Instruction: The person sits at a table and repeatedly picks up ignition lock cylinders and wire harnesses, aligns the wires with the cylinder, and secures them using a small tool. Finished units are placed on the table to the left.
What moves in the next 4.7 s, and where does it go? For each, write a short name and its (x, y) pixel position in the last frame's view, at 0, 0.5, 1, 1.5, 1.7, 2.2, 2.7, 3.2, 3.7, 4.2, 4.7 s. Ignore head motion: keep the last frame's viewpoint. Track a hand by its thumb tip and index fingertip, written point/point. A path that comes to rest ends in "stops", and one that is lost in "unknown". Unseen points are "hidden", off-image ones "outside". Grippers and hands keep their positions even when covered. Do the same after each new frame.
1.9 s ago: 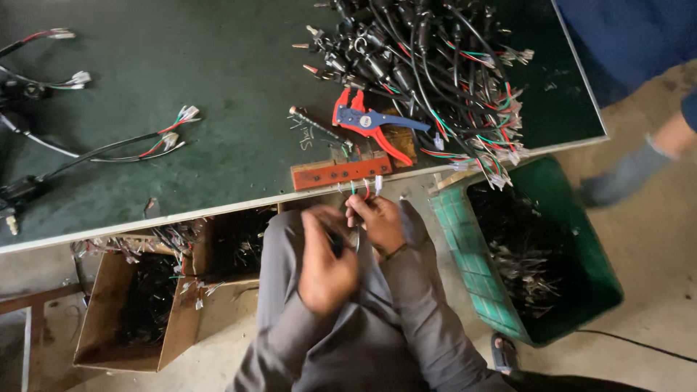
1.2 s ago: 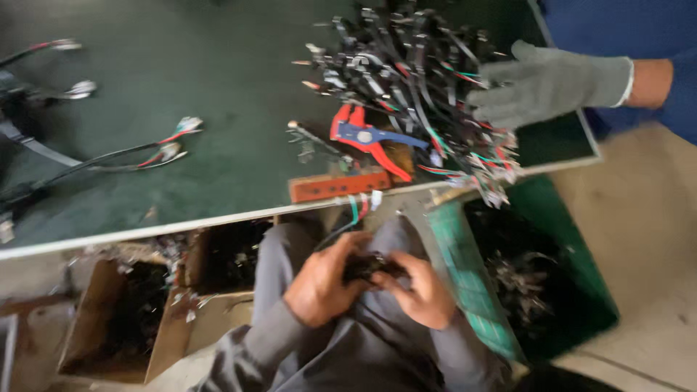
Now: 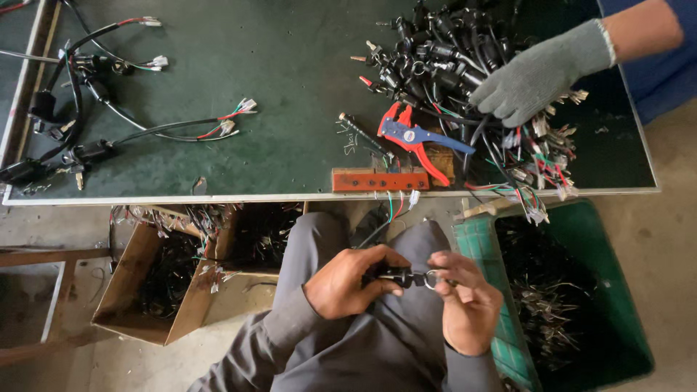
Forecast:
black ignition lock cylinder with wire harness: (390, 275) (377, 263) (386, 273) (393, 279) (411, 288) (398, 308) hidden hidden hidden hidden hidden
small black-headed ignition key: (423, 279) (503, 298) (424, 280) (417, 287) (434, 291) hidden hidden hidden hidden hidden hidden
left hand: (401, 294)/(405, 267) (384, 277)/(393, 250) (384, 286)/(401, 261) (395, 294)/(408, 268) (407, 300)/(417, 273) (377, 348)/(371, 276) (260, 278)/(268, 278) (165, 156)/(146, 130) (144, 151)/(108, 139) (144, 149)/(111, 136) (147, 146)/(113, 134)
right hand: (437, 285)/(441, 276) (506, 294)/(493, 284) (425, 279)/(424, 274) (419, 277)/(416, 292) (454, 269)/(428, 289) (520, 316)/(529, 309) (484, 167)/(482, 160) (480, 133)/(501, 102) stops

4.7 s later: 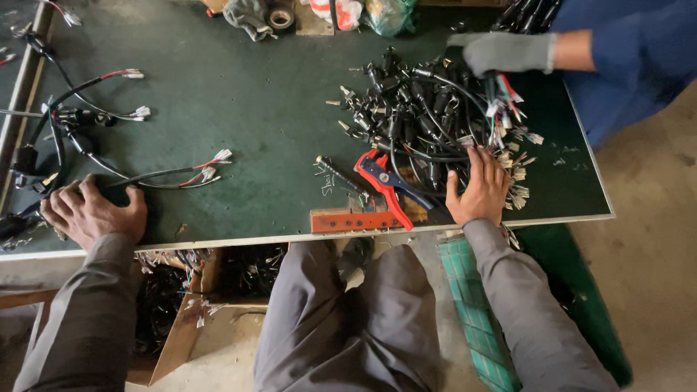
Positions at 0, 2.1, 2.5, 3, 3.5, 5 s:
black ignition lock cylinder with wire harness: hidden hidden outside (328, 353) (320, 350) (331, 265)
left hand: (130, 197)/(95, 187) (316, 280)/(322, 274) outside/(345, 361) (360, 354)/(355, 346) (356, 346)/(352, 336) (361, 258)/(363, 258)
right hand: (453, 173)/(471, 146) (414, 242)/(410, 222) (436, 297)/(414, 310) (357, 380)/(356, 354) (366, 358)/(366, 354) (374, 252)/(380, 255)

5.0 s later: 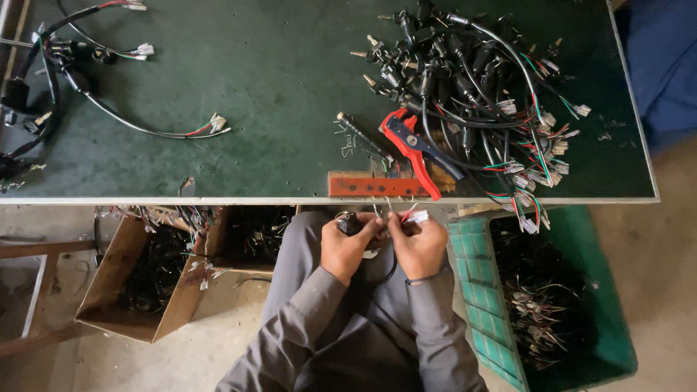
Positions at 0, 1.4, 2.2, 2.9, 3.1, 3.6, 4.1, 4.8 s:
black ignition lock cylinder with wire harness: (348, 224) (358, 219) (359, 218) (357, 214) (355, 213) (391, 295) (398, 310) (391, 321)
left hand: (378, 221)/(379, 221) (387, 213)/(386, 222) (386, 209)/(386, 216) (384, 206)/(380, 217) (382, 206)/(379, 209) (413, 285)/(416, 255) (395, 324)/(408, 307) (372, 327)/(383, 317)
right hand: (392, 216)/(398, 220) (410, 213)/(412, 217) (397, 213)/(394, 211) (391, 218)/(387, 213) (389, 215)/(381, 212) (385, 209)/(381, 215) (421, 318)/(420, 326) (397, 335)/(405, 324)

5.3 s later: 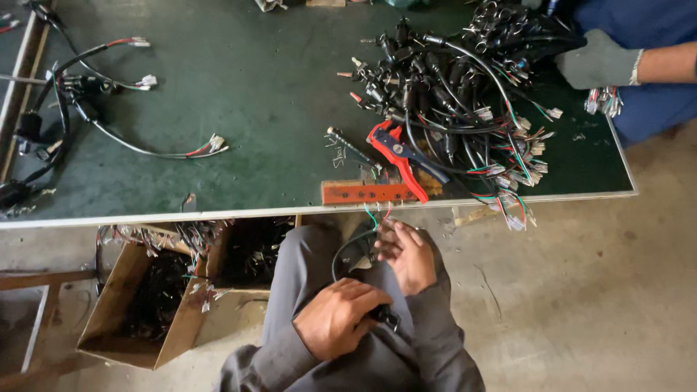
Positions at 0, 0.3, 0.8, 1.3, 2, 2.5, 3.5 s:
black ignition lock cylinder with wire harness: (380, 314) (381, 319) (383, 322) (385, 324) (379, 307) (374, 302) (356, 286)
small black-headed ignition key: hidden hidden hidden hidden (393, 311) (394, 303) (397, 290)
left hand: (373, 329)/(387, 304) (375, 336)/(388, 309) (374, 337)/(387, 310) (376, 339)/(389, 313) (360, 320)/(384, 297) (363, 312)/(383, 290) (355, 302)/(368, 272)
right hand: (401, 232)/(392, 227) (401, 224)/(399, 223) (399, 219)/(400, 212) (399, 217)/(403, 210) (393, 314)/(397, 328) (388, 309)/(396, 312) (403, 284)/(406, 279)

